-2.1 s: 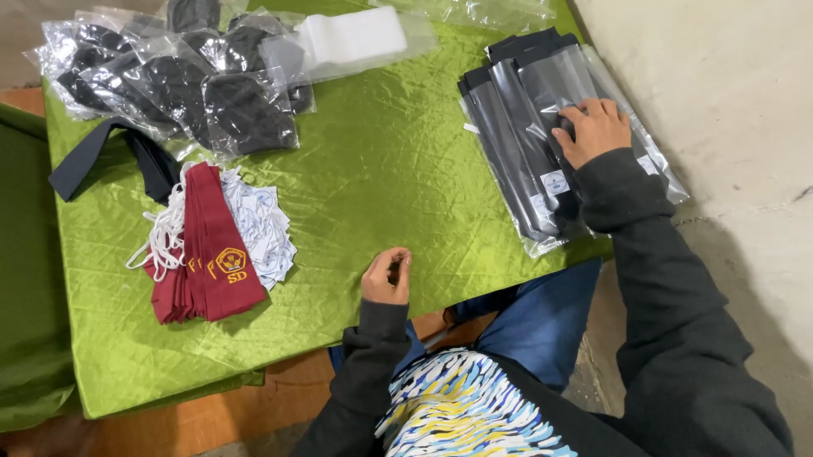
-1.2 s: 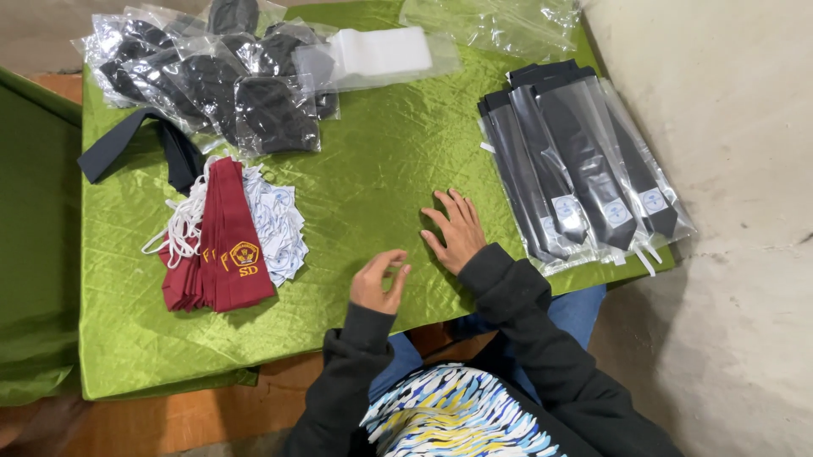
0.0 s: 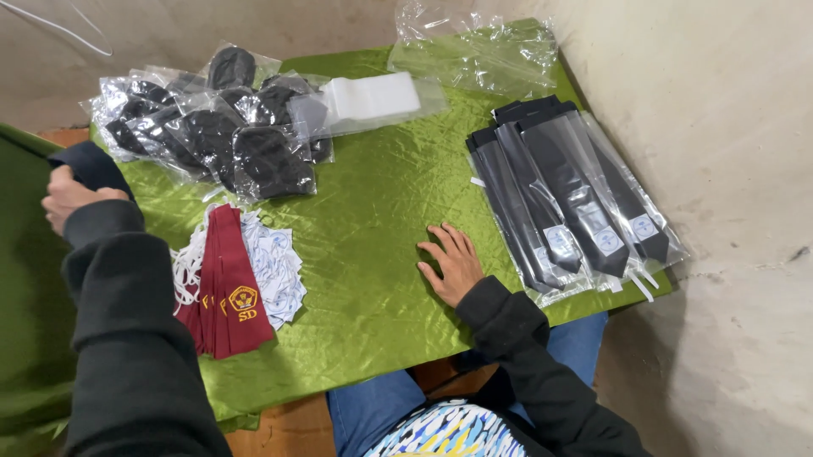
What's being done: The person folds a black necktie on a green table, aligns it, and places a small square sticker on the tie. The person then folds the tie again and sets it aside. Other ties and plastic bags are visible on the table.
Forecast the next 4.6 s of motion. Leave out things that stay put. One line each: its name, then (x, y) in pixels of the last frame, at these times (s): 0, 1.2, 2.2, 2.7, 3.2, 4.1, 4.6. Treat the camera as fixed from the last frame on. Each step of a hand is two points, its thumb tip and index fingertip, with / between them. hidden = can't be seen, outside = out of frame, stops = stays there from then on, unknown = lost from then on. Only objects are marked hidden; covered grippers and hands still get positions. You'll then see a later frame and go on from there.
black necktie: (89, 165) (434, 268) (423, 259) (416, 265) (402, 248) (399, 242) (394, 216)
left hand: (95, 201)/(71, 174) (400, 304)/(405, 278) (418, 303)/(397, 268) (415, 197)/(417, 191) (396, 187)/(397, 188) (398, 194)/(394, 193) (401, 201)/(393, 175)
right hand: (421, 263)/(420, 246) (427, 258)/(426, 233) (410, 221)/(408, 213) (419, 205)/(412, 228) (408, 228)/(407, 224) (392, 215)/(394, 216) (402, 210)/(416, 222)

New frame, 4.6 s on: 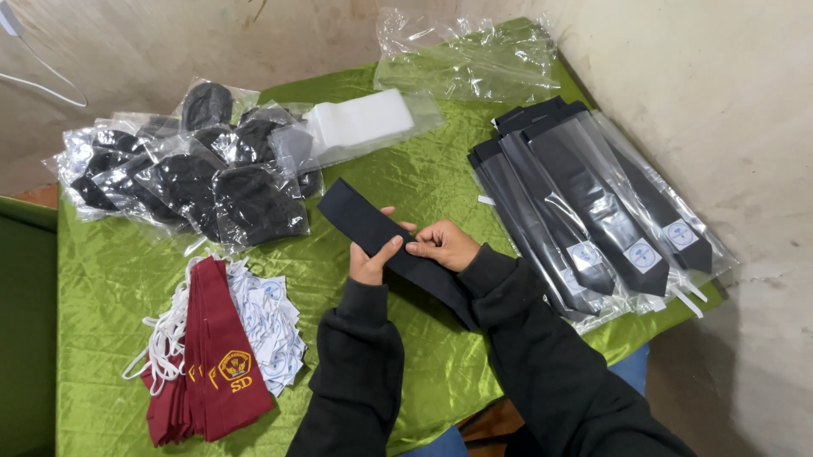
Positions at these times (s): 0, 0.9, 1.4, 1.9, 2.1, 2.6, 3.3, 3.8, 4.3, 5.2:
black necktie: (399, 254) (409, 262) (403, 252) (424, 264) (414, 261) (414, 262) (395, 262) (404, 263) (411, 276) (406, 269)
clear plastic sleeve: (356, 131) (356, 131) (356, 131) (356, 131) (356, 131) (356, 131) (397, 230) (409, 255) stops
clear plastic sleeve: hidden hidden hidden hidden hidden (366, 127) (366, 127) (408, 157) (403, 155) (398, 128)
left hand: (404, 236)/(392, 207) (394, 237)/(384, 202) (397, 232)/(346, 194) (410, 235)/(362, 203) (395, 224)/(372, 202) (398, 227)/(362, 199) (376, 229)/(344, 201) (383, 226)/(381, 220) (399, 234)/(396, 248) (391, 232)/(382, 209)
right hand: (406, 243)/(424, 255) (424, 207)/(419, 194) (428, 200)/(423, 188) (397, 228)/(402, 231) (431, 200)/(416, 212) (400, 158)/(409, 136) (417, 267)/(422, 288) (424, 196)/(415, 183) (405, 167)/(394, 143) (416, 151)/(407, 140)

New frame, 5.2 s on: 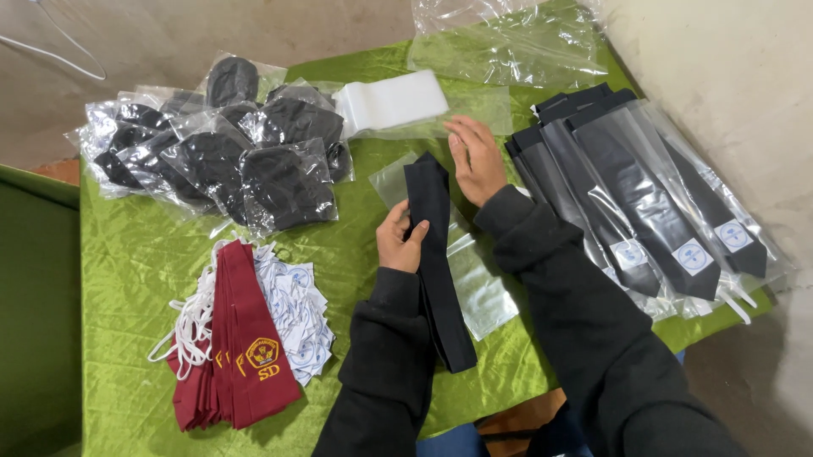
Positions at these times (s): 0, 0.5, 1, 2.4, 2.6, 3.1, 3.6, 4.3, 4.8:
black necktie: (436, 260) (433, 257) (418, 245) (451, 231) (454, 229) (476, 228) (502, 220) (486, 212) (494, 219)
left hand: (422, 221)/(413, 197) (428, 216)/(401, 185) (378, 202)/(373, 195) (370, 207)/(375, 211) (392, 211)/(390, 215) (318, 208)/(316, 222) (325, 216)/(299, 206) (446, 242)/(423, 204) (459, 248)/(438, 205)
right hand: (455, 137)/(445, 125) (434, 219)/(442, 181) (433, 262)/(415, 206) (406, 251)/(399, 218) (409, 247)/(407, 211) (557, 165)/(533, 181) (574, 145)/(604, 115) (634, 148)/(605, 128) (626, 140)/(600, 127)

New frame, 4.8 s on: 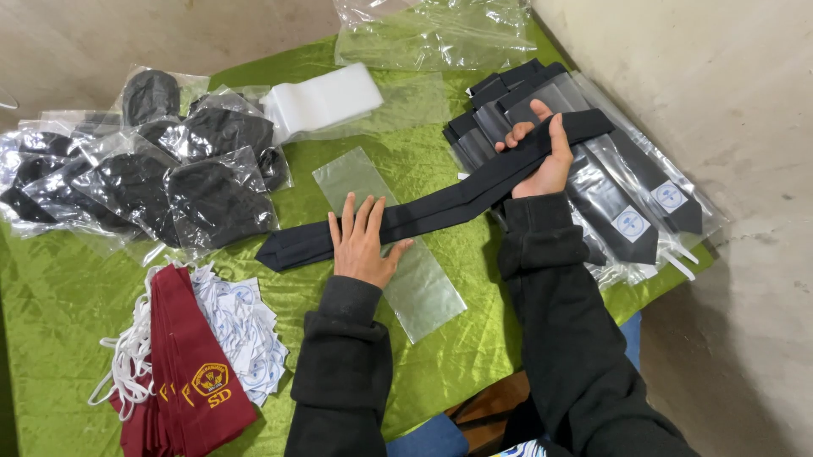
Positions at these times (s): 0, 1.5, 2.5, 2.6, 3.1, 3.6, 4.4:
black necktie: (441, 209) (460, 210) (376, 232) (376, 232) (374, 230) (371, 229) (344, 236)
left hand: (411, 243)/(384, 202) (361, 227)/(375, 199) (356, 218)/(362, 201) (357, 218)/(364, 202) (358, 217)/(365, 201) (360, 215)/(365, 200) (254, 241)/(230, 229)
right hand: (557, 115)/(533, 105) (506, 136)/(509, 104) (463, 190)/(464, 177) (462, 190)/(464, 178) (463, 179)/(465, 179) (450, 180)/(454, 163) (397, 222)/(401, 212)

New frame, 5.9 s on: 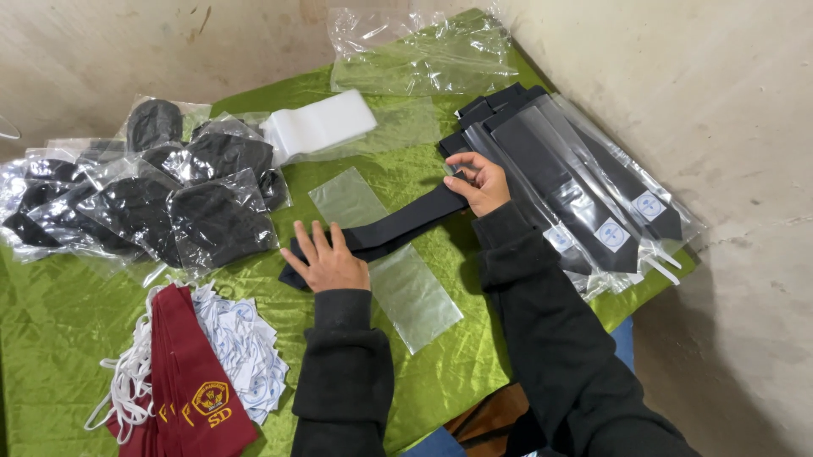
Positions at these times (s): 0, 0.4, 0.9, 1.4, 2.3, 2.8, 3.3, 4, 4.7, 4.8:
black necktie: (379, 235) (362, 252) (351, 257) (410, 202) (401, 202) (392, 240) (378, 245) (383, 225) (360, 241) (363, 232)
left hand: (339, 251)/(334, 222) (425, 254)/(409, 212) (393, 246)/(391, 215) (368, 236)/(355, 232) (324, 239)/(308, 221) (255, 241)/(284, 228) (299, 256)/(260, 237) (313, 253)/(277, 230) (275, 230)/(328, 211) (282, 227)/(336, 210)
right hand: (444, 178)/(447, 159) (431, 204)/(421, 186) (408, 237)/(395, 225) (456, 163)/(450, 158) (455, 169)/(450, 160) (520, 142)/(462, 141) (443, 207)/(447, 173) (451, 181)/(471, 132) (376, 249)/(369, 194) (384, 231)/(377, 191)

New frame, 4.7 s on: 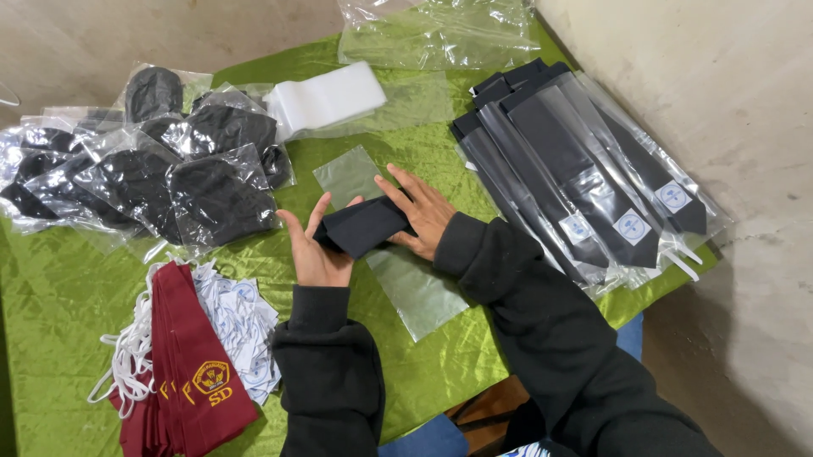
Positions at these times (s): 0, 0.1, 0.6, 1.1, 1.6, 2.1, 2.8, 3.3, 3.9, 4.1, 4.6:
black necktie: (363, 226) (367, 217) (371, 228) (389, 228) (392, 225) (394, 226) (392, 226) (392, 229) (390, 227) (387, 229) (383, 222)
left hand: (274, 213)/(331, 194) (281, 210)/(339, 193) (364, 237)/(336, 190) (352, 221)/(345, 190) (371, 247)/(355, 199) (378, 259)/(366, 209) (370, 248)/(364, 214) (355, 231)/(351, 227) (375, 227)/(365, 223) (384, 240)/(374, 220) (352, 220)/(351, 226)
right hand: (380, 235)/(374, 177) (389, 216)/(383, 174) (388, 234)/(381, 186) (417, 208)/(411, 192) (414, 192)/(409, 186) (414, 189)/(410, 184) (413, 198)/(410, 190) (419, 195)/(412, 194) (416, 198)/(408, 193) (414, 209)/(405, 191) (415, 203)/(411, 198)

